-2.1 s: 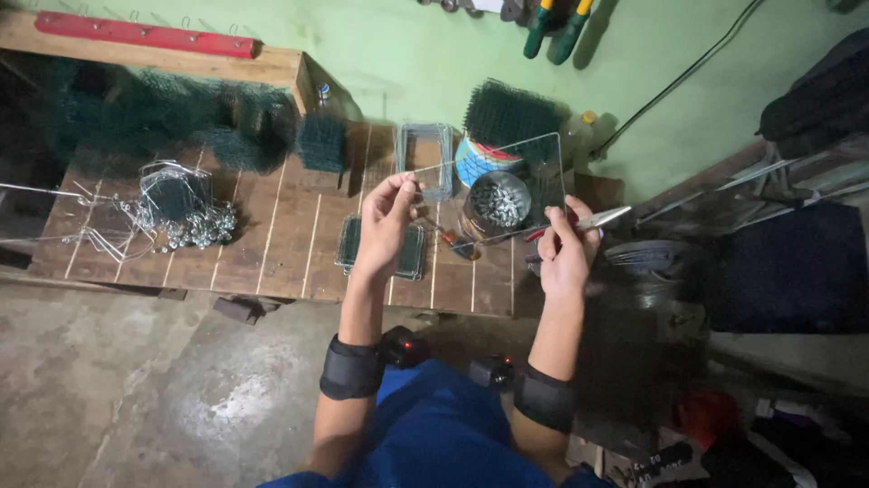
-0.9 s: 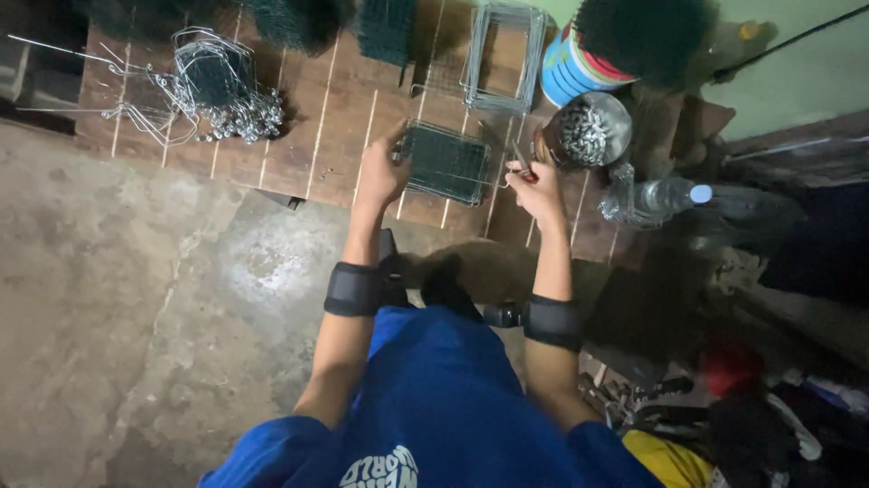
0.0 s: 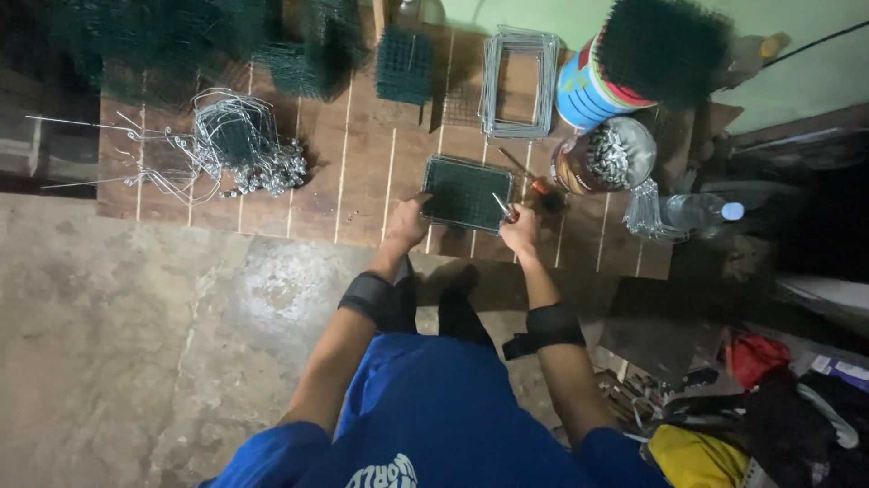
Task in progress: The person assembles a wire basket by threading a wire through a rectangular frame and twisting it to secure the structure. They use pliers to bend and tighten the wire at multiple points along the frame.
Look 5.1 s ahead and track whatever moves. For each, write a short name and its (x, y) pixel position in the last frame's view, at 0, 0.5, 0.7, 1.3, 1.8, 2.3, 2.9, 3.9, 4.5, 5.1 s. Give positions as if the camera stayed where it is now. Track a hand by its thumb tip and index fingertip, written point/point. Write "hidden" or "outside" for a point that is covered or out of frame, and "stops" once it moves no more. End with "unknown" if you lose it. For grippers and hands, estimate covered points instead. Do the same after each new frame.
red-handled pliers: (509, 213) (516, 211) (528, 213) (531, 222) (545, 231) (565, 235) stops
long bent wire: hidden hidden hidden hidden hidden hidden (678, 242) (748, 208) (544, 121) (310, 55)
left hand: (431, 215)/(430, 193) (430, 217)/(427, 184) (431, 217)/(425, 182) (429, 221)/(423, 190) (460, 217)/(458, 186) (558, 248)/(569, 221) (653, 255)/(652, 224) (732, 229)/(729, 226) (534, 152)/(534, 143) (322, 99)/(327, 85)
right hand: (503, 220)/(507, 216) (504, 215)/(513, 218) (512, 219)/(528, 213) (530, 232)/(533, 228) (553, 225)/(565, 201) (640, 245)/(647, 241) (712, 246)/(714, 245) (768, 256)/(776, 246) (599, 182)/(610, 152) (415, 92)/(426, 38)

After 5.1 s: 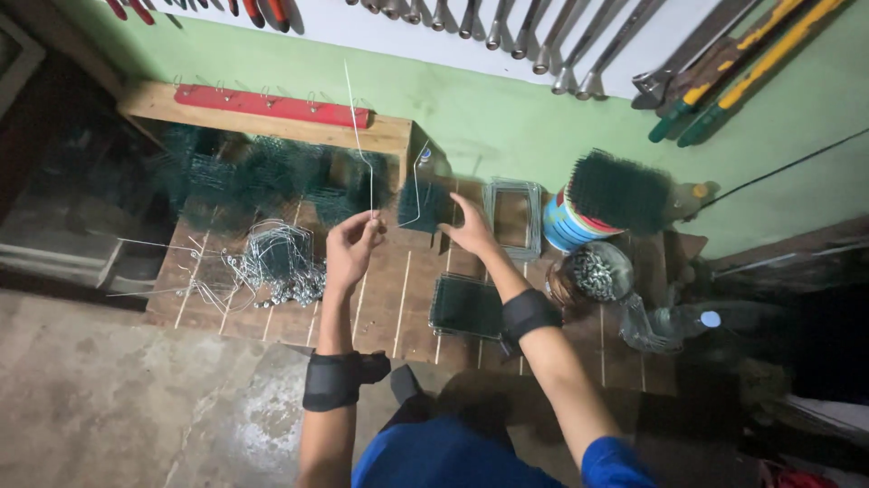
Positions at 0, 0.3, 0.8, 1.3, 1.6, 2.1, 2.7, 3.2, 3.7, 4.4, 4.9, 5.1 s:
long bent wire: (372, 192) (376, 187) (383, 187) (386, 177) (410, 168) (509, 213) (589, 266) (654, 286) (685, 300) (689, 299) (697, 305) (703, 305)
small green mesh piece: (425, 203) (434, 202) (444, 200) (465, 175) (524, 145) (576, 230) (625, 284) (675, 323) (706, 338) (710, 334) (719, 341) (724, 341)
left hand: (375, 221)/(379, 213) (377, 220)/(382, 213) (384, 220)/(389, 213) (390, 210)/(393, 201) (410, 199)/(413, 189) (498, 241)/(508, 229) (579, 285)/(591, 267) (641, 318)/(647, 304) (670, 332)/(672, 318) (676, 327)/(680, 318) (691, 348)/(686, 314) (693, 348)/(688, 317)
right hand: (439, 225)/(451, 190) (432, 215)/(451, 173) (443, 213)/(456, 162) (454, 186)/(472, 150) (541, 153)/(525, 150) (573, 244)/(593, 224) (642, 277)/(667, 264) (697, 306)/(722, 290) (730, 323)/(758, 307) (731, 321)/(755, 304) (741, 329)/(768, 313) (749, 331)/(776, 315)

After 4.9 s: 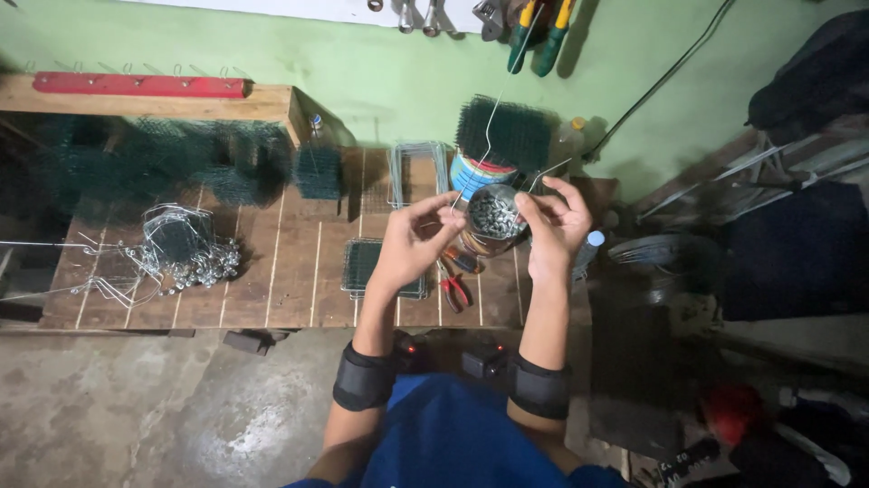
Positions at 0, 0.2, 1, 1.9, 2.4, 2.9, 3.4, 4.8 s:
long bent wire: (468, 183) (476, 182) (472, 184) (466, 172) (455, 168) (448, 161) stops
small green mesh piece: (489, 211) (494, 211) (491, 211) (478, 191) (466, 189) (464, 184) stops
left hand: (458, 222)/(457, 193) (464, 223)/(463, 196) (453, 215)/(459, 199) (455, 208)/(449, 179) (461, 210)/(440, 164) (440, 197)/(425, 166) (462, 212)/(441, 161) (459, 224)/(442, 164)
right hand: (520, 200)/(542, 179) (526, 200)/(549, 180) (523, 201)/(545, 181) (507, 202)/(535, 180) (498, 202)/(520, 182) (495, 198)/(503, 182) (490, 198)/(497, 182) (495, 193)/(493, 182)

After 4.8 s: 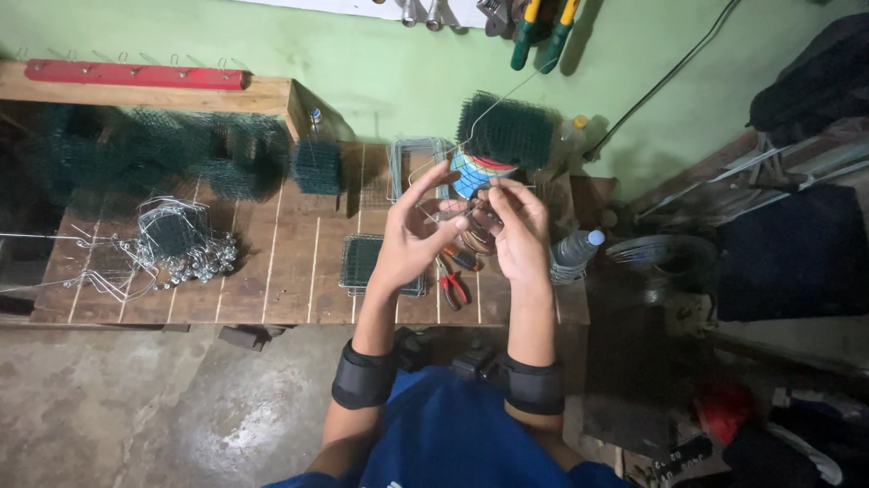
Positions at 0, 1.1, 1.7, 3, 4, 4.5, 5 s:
long bent wire: (452, 155) (441, 147) (402, 134) (308, 115) (295, 120) (292, 119) (264, 116)
small green mesh piece: (462, 180) (447, 177) (403, 163) (306, 141) (293, 146) (290, 146) (270, 141)
left hand: (462, 224)/(445, 162) (445, 210)/(407, 181) (406, 206)/(403, 177) (319, 189)/(306, 139) (301, 188)/(293, 147) (300, 188)/(292, 146) (284, 185)/(275, 141)
right hand: (497, 192)/(495, 181) (484, 189)/(483, 176) (437, 181)/(437, 167) (362, 163)/(362, 139) (347, 169)/(352, 149) (337, 169)/(342, 148) (320, 167)/(312, 148)

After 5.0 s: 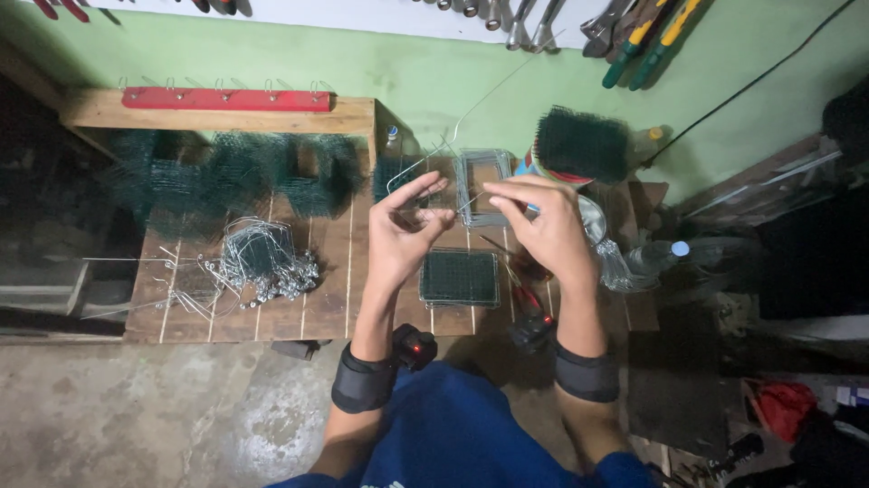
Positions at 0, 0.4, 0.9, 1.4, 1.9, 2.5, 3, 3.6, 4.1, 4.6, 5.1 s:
red-handled pliers: (523, 290) (523, 290) (523, 290) (523, 290) (523, 290) (523, 290) (523, 290) (518, 271) (521, 283) (617, 214) (644, 233)
long bent wire: (437, 150) (428, 146) (423, 146) (435, 152) (448, 142) (461, 144) (471, 150) (454, 149) (489, 149) (539, 152) (576, 164)
small green mesh piece: (434, 174) (426, 169) (421, 169) (431, 177) (442, 167) (454, 167) (464, 171) (451, 176) (483, 178) (533, 185) (569, 199)
left hand: (446, 216)/(438, 173) (438, 212)/(427, 167) (433, 215)/(423, 169) (442, 220)/(434, 172) (455, 214)/(446, 166) (465, 214)/(456, 168) (478, 213)/(467, 169) (464, 202)/(450, 169) (497, 212)/(480, 178) (548, 222)/(527, 178) (585, 239)/(567, 191)
right hand: (495, 200)/(489, 182) (485, 200)/(475, 178) (486, 203)/(474, 180) (500, 196)/(487, 185) (503, 196)/(510, 174) (508, 193)/(532, 178) (525, 195)/(545, 171) (515, 276)/(520, 268) (510, 277)/(517, 265) (600, 211)/(591, 206) (622, 228)/(624, 219)

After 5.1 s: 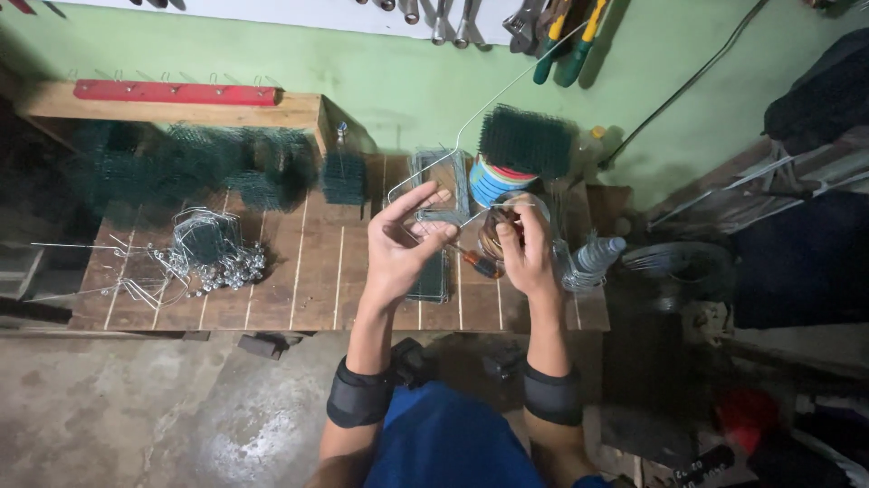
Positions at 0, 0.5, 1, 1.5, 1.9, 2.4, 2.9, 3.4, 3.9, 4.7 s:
red-handled pliers: (505, 225) (518, 225) (519, 217) (510, 214) (482, 226) (470, 234) (466, 235) (468, 228) (480, 223) (469, 226)
long bent wire: (445, 156) (460, 160) (466, 167) (459, 178) (422, 161) (445, 185) (432, 174) (414, 166) stops
small green mesh piece: (434, 191) (447, 194) (449, 204) (438, 211) (415, 200) (429, 216) (423, 210) (415, 203) stops
left hand: (450, 232)/(434, 183) (460, 235)/(448, 187) (458, 242)/(452, 194) (448, 247)/(445, 200) (431, 227)/(417, 189) (431, 231)/(435, 201) (430, 231)/(422, 198) (433, 231)/(415, 193) stops
right hand: (499, 222)/(506, 213) (510, 221)/(518, 211) (511, 222)/(517, 200) (499, 230)/(504, 200) (487, 217)/(470, 225) (479, 224)/(465, 218) (473, 222)/(457, 230) (474, 221)/(456, 231) (472, 220)/(482, 202) (468, 225)/(454, 228)

